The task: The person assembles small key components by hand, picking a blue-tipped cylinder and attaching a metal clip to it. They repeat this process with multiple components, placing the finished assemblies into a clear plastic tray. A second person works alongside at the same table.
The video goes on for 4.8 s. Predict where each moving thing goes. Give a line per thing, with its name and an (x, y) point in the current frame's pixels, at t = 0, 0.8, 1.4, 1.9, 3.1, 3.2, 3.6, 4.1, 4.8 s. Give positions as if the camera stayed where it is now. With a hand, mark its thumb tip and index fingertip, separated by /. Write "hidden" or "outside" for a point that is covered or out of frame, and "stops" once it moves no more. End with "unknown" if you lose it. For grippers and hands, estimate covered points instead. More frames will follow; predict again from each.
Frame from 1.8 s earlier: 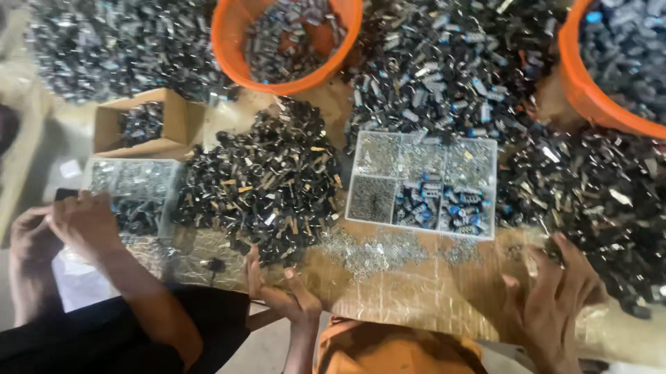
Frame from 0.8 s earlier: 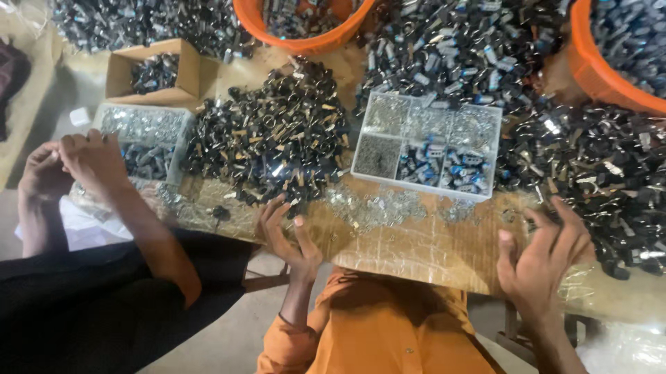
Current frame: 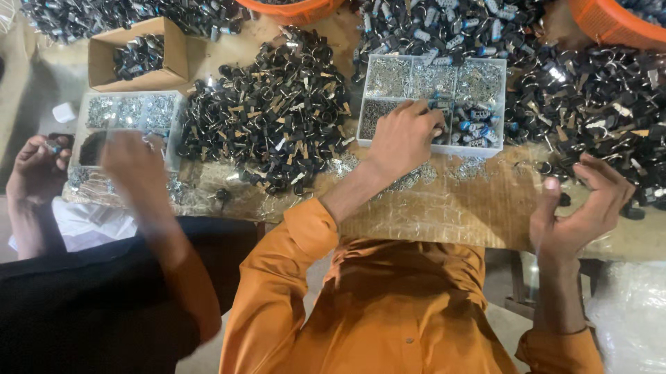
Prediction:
blue-tipped lock cylinder: hidden (389, 100) (388, 108) (393, 113) stops
left hand: (433, 132)/(435, 127) (388, 93)/(398, 85) (383, 108)/(390, 95) (387, 113)/(393, 101) (390, 121)/(393, 107) stops
right hand: (554, 177)/(574, 172) (394, 127)/(396, 120) (408, 108)/(401, 102) (405, 112)/(413, 94) (403, 105)/(416, 108) (404, 106)/(417, 107) stops

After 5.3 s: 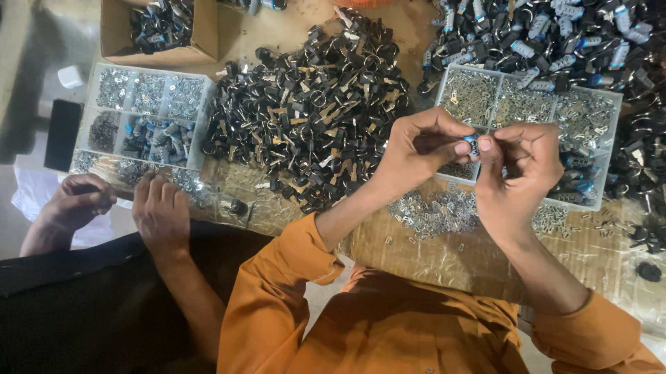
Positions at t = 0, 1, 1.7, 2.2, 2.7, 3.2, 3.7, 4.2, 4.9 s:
blue-tipped lock cylinder: (472, 146) (469, 139) (469, 141) (472, 144) (469, 140) (465, 134) (473, 141) (477, 144) (483, 154)
left hand: (463, 148)/(469, 135) (460, 141)/(464, 127) (461, 143)/(468, 126) (463, 147)/(467, 131) (461, 144)/(467, 129) (459, 140)/(465, 123) (464, 145)/(477, 129) (465, 149)/(479, 133) (467, 162)/(484, 143)
right hand: (486, 137)/(505, 140) (491, 139)/(509, 139) (484, 144)/(487, 145) (486, 140)/(491, 145) (468, 156)/(474, 152) (489, 141)/(488, 137) (490, 140)/(489, 139) (486, 142)/(492, 144) (545, 122)/(526, 139)

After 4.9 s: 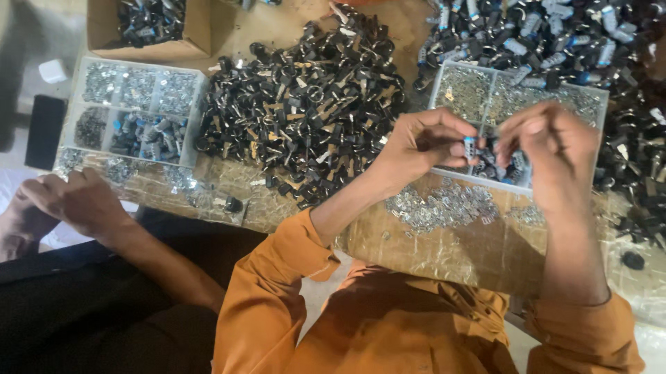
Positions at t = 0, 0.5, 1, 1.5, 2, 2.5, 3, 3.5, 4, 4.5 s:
blue-tipped lock cylinder: (470, 149) (384, 135) (346, 282) (337, 271) (358, 271) (335, 272) (360, 274) (385, 280) (420, 290) (456, 316)
black-headed keys on a ring: hidden hidden outside (570, 249) stops
left hand: (455, 157)/(471, 137) (377, 133)/(376, 129) (341, 280)/(337, 265) (328, 269)/(328, 258) (353, 267)/(350, 256) (332, 271)/(329, 261) (356, 271)/(355, 260) (381, 279)/(382, 270) (413, 286)/(420, 273) (450, 313)/(456, 300)
right hand: (528, 116)/(510, 133) outside outside (601, 275)/(626, 281) (523, 295)/(527, 293) (388, 270)/(389, 241) (412, 274)/(403, 267) (426, 264)/(418, 255) (440, 282)/(435, 280) (463, 305)/(467, 302)

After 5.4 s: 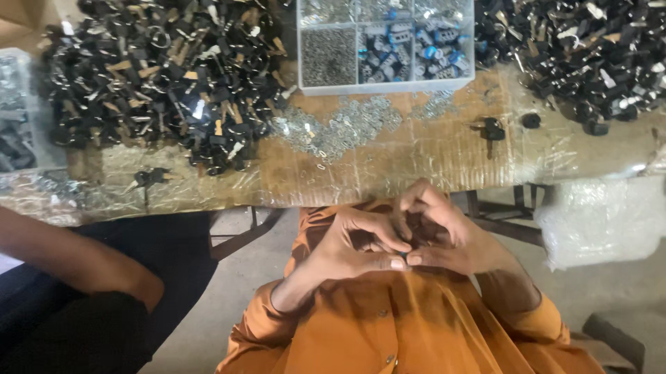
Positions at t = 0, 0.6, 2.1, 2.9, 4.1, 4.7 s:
blue-tipped lock cylinder: (404, 257) (374, 209) (395, 215) (354, 214) (386, 205) (395, 212)
left hand: (398, 265)/(401, 249) (369, 209)/(371, 198) (391, 216)/(396, 204) (346, 209)/(345, 199) (379, 207)/(382, 191) (390, 215)/(394, 198)
right hand: (408, 252)/(407, 217) (416, 181)/(432, 136) (415, 203)/(410, 207) (422, 191)/(435, 159) (422, 199)/(417, 196) (411, 204)/(402, 203)

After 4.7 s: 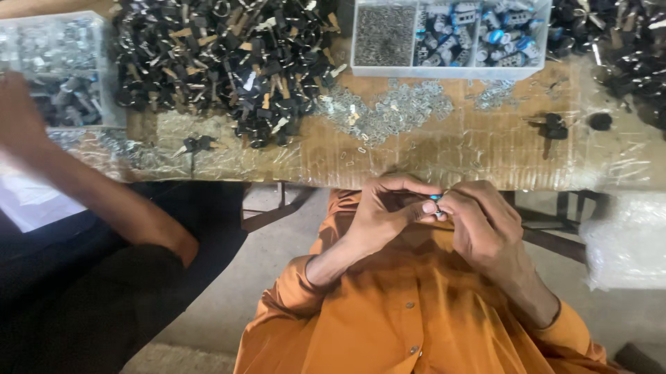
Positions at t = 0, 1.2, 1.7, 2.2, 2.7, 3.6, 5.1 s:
blue-tipped lock cylinder: (437, 205) (424, 210) (422, 206) (386, 193) (390, 187) (380, 199) (395, 242)
left hand: (431, 208)/(438, 191) (422, 212)/(425, 200) (420, 208)/(426, 193) (382, 194)/(384, 180) (386, 194)/(387, 174) (377, 207)/(379, 191) (385, 254)/(395, 239)
right hand: (455, 198)/(447, 196) (486, 195)/(490, 194) (438, 211)/(439, 208) (420, 195)/(413, 188) (422, 186)/(418, 182) (398, 198)/(390, 193) (396, 242)/(406, 214)

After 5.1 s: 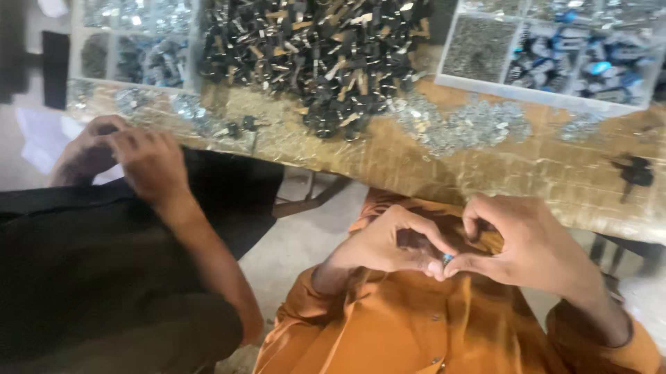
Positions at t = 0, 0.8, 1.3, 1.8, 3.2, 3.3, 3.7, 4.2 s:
blue-tipped lock cylinder: (446, 261) (465, 209) (487, 219) hidden hidden hidden hidden hidden
black-headed keys on a ring: (636, 172) outside (492, 205) hidden hidden hidden hidden hidden
blue-tipped lock cylinder: hidden hidden hidden hidden (489, 14) (490, 19) (489, 27) (497, 35)
left hand: (435, 271)/(448, 257) (461, 214)/(464, 205) (476, 218)/(479, 207) (459, 232)/(470, 226) (482, 17)/outside (481, 22)/outside (483, 27)/(494, 6) (486, 39)/(500, 15)
right hand: (447, 261)/(462, 234) outside (501, 220)/(509, 216) outside (501, 45)/(509, 38) (515, 28)/(515, 12) (519, 27)/outside (519, 23)/outside

